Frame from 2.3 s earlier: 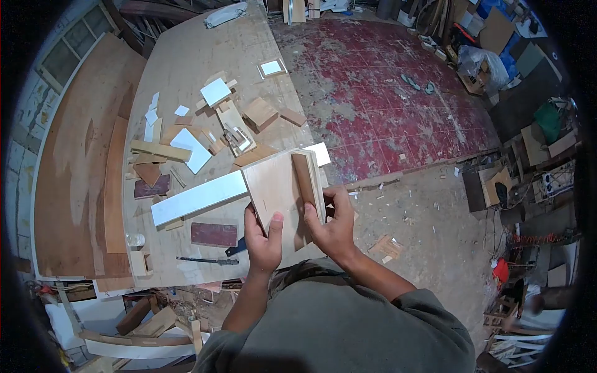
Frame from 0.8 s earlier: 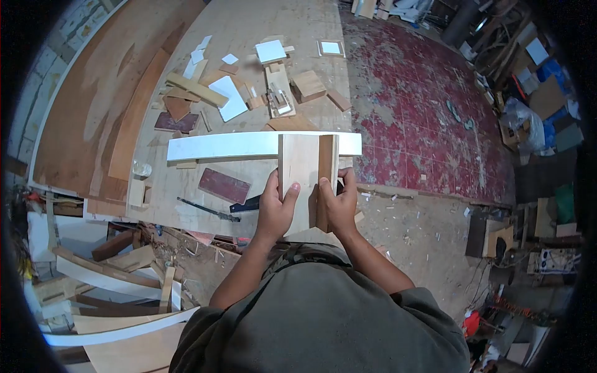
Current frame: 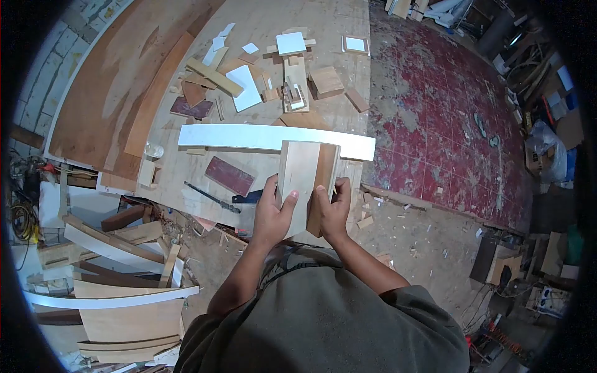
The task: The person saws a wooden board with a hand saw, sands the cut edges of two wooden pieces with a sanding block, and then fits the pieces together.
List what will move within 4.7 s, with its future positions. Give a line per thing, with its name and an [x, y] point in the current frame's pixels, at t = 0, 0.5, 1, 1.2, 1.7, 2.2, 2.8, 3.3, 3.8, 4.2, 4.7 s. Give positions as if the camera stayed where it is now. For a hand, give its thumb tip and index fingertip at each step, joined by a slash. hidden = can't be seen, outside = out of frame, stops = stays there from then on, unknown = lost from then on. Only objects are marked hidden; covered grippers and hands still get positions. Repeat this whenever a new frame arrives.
white-faced plywood board: [298, 185] [312, 185] [311, 192] [308, 200] [315, 208] [301, 209] [251, 214] [225, 211] [213, 201] [237, 210] [229, 205]
narrow brown wooden strip: [324, 186] [337, 189] [338, 193] [335, 196] [332, 200] [309, 202] [282, 204] [259, 201] [270, 197] [263, 202] [256, 197]
left hand: [295, 192]/[288, 175] [310, 191]/[303, 176] [310, 195]/[305, 181] [297, 192]/[303, 183] [290, 202]/[303, 191] [279, 215]/[287, 200] [246, 203]/[253, 188] [211, 205]/[226, 184] [199, 180]/[213, 173] [220, 185]/[233, 183] [213, 181]/[223, 174]
right hand: [319, 187]/[328, 185] [333, 187]/[342, 187] [334, 191]/[343, 192] [331, 195]/[342, 194] [330, 197]/[334, 195] [316, 198]/[311, 190] [280, 204]/[291, 200] [254, 203]/[265, 198] [267, 197]/[275, 192] [261, 202]/[267, 199] [253, 202]/[264, 195]

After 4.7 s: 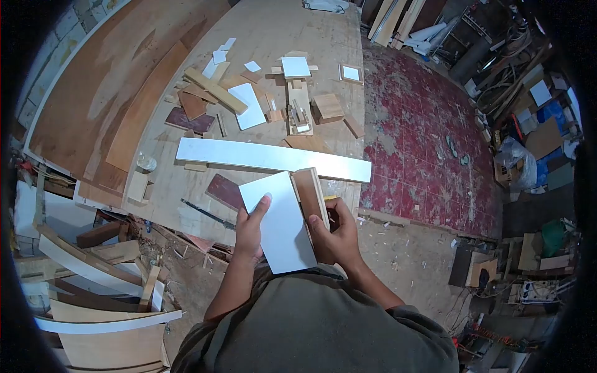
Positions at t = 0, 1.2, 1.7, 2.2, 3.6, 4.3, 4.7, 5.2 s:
white-faced plywood board: [280, 222] [291, 226] [293, 225] [297, 212] stops
narrow brown wooden strip: [313, 213] [323, 223] [325, 223] [328, 208] stops
left hand: [266, 197]/[270, 191] [279, 196]/[278, 189] [281, 195]/[282, 188] [285, 178]/[284, 174] [284, 175]/[282, 165] [279, 174]/[276, 163] [280, 173]/[276, 163] [279, 178]/[275, 166]
right hand: [312, 217]/[320, 210] [316, 222]/[326, 204] [318, 221]/[329, 204] [323, 197]/[326, 176] [326, 196]/[329, 172] stops

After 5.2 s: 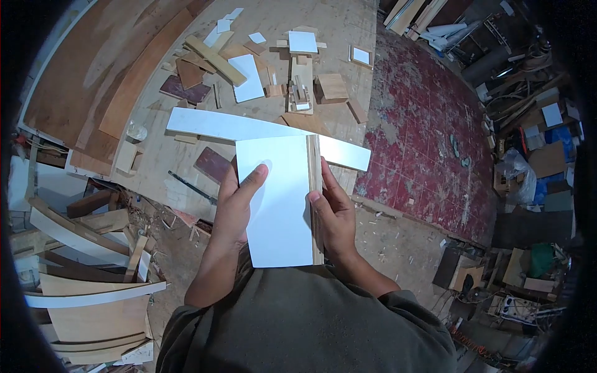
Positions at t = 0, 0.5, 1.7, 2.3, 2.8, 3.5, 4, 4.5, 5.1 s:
white-faced plywood board: [277, 200] [275, 203] [313, 186] [311, 190] [316, 193] [322, 207] [330, 220] [333, 228] [329, 226]
narrow brown wooden strip: [315, 200] [313, 201] [337, 186] [338, 186] [344, 188] [353, 199] [360, 213] [362, 222] [361, 223]
left hand: [262, 165]/[261, 148] [260, 166]/[258, 151] [305, 154]/[300, 149] [304, 157]/[300, 151] [304, 159]/[304, 151] [318, 175]/[309, 157] [326, 192]/[312, 172] [334, 206]/[314, 188] [328, 204]/[309, 186]
right hand: [311, 190]/[320, 159] [309, 191]/[318, 160] [336, 170]/[325, 167] [336, 173]/[331, 161] [342, 175]/[338, 159] [352, 189]/[352, 163] [356, 207]/[356, 179] [359, 221]/[361, 189] [355, 221]/[361, 188]

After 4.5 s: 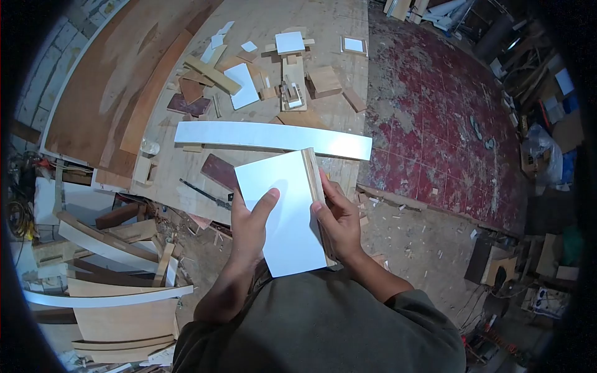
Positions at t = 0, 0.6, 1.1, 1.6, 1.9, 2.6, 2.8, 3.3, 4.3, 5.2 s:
white-faced plywood board: [283, 213] [284, 212] [273, 210] [273, 215] [268, 216] [273, 220] [275, 221] [253, 211] [208, 184] [209, 182]
narrow brown wooden strip: [319, 206] [319, 207] [308, 204] [304, 206] [300, 207] [301, 209] [302, 211] [280, 202] [223, 180] [223, 176]
left hand: [274, 188]/[264, 174] [273, 188]/[264, 174] [262, 186]/[255, 174] [259, 190]/[255, 180] [252, 190]/[249, 180] [257, 195]/[253, 185] [258, 199]/[254, 188] [239, 188]/[240, 181] [196, 161]/[203, 158] [197, 159]/[204, 158]
right hand: [312, 204]/[317, 171] [311, 205]/[317, 170] [299, 200]/[304, 169] [296, 202]/[300, 173] [292, 202]/[295, 173] [295, 207]/[294, 177] [298, 207]/[296, 181] [276, 197]/[277, 176] [226, 175]/[227, 154] [224, 171]/[225, 152]

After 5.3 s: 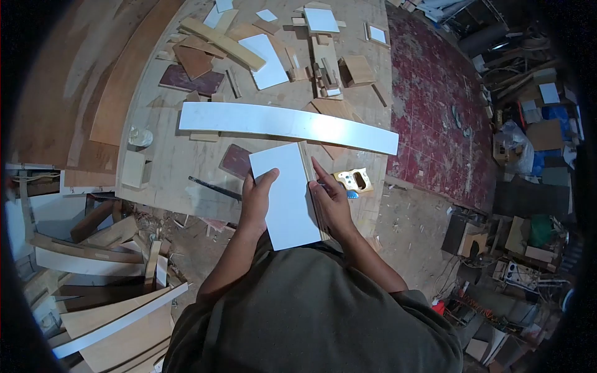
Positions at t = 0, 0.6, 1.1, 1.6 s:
white-faced plywood board: [285, 196] [218, 197] [210, 186] [210, 184]
narrow brown wooden strip: [314, 191] [328, 182] [323, 181] [311, 186]
left hand: [274, 169]/[271, 165] [202, 184]/[200, 190] [194, 178]/[191, 181] [199, 188]/[192, 189]
right hand: [315, 182]/[313, 161] [338, 174]/[328, 169] [329, 174]/[322, 168] [318, 179]/[309, 170]

